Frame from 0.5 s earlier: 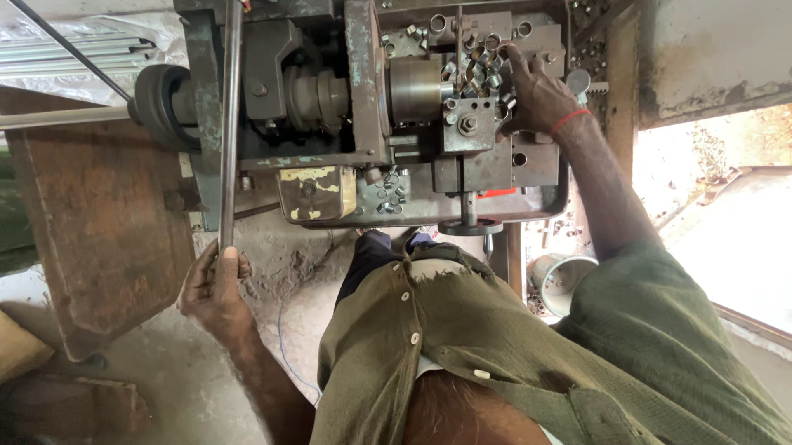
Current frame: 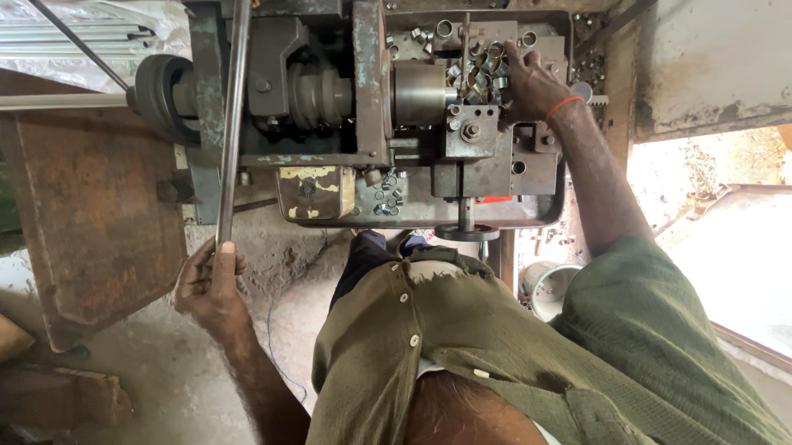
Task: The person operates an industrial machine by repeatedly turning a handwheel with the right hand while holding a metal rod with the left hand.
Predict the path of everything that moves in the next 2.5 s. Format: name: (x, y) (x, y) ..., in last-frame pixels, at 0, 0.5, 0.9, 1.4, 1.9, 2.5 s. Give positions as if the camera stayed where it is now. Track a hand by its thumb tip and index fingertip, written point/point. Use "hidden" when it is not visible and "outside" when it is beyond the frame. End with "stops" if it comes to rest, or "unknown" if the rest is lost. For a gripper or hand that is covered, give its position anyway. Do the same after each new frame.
long steel lever rod: (233, 127) (237, 125) (238, 123) (233, 116) (218, 113) (215, 110)
left hand: (224, 248)/(214, 239) (228, 241)/(215, 233) (232, 235)/(219, 229) (234, 236)/(222, 229) (228, 241)/(218, 233) (223, 244)/(212, 236)
right hand: (504, 130)/(510, 43) (514, 104)/(508, 50) (506, 79)/(512, 39) (494, 59)/(506, 20) (479, 54)/(481, 20) (472, 52)/(467, 33)

